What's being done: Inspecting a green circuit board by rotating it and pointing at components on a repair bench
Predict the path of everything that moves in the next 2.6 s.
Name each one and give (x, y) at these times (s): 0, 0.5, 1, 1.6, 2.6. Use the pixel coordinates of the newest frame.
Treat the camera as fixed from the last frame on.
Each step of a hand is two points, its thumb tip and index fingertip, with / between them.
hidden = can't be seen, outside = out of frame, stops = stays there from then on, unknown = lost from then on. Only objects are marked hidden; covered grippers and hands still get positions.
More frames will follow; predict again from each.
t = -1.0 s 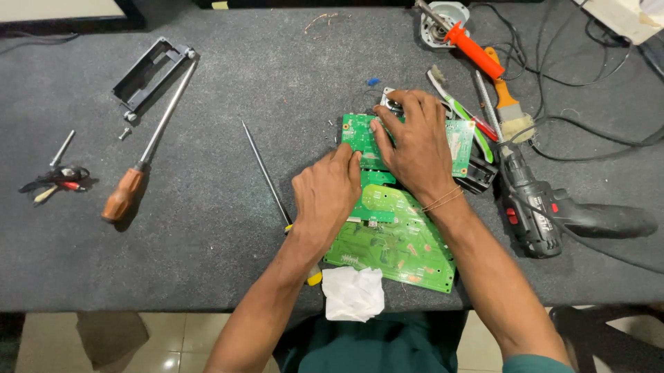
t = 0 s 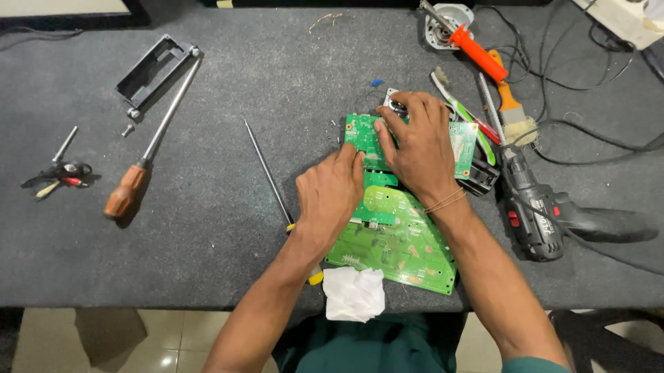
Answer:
left hand: (362, 156)/(352, 165) (361, 156)/(351, 166) (362, 157)/(353, 168) (362, 157)/(353, 166) (364, 164)/(366, 164)

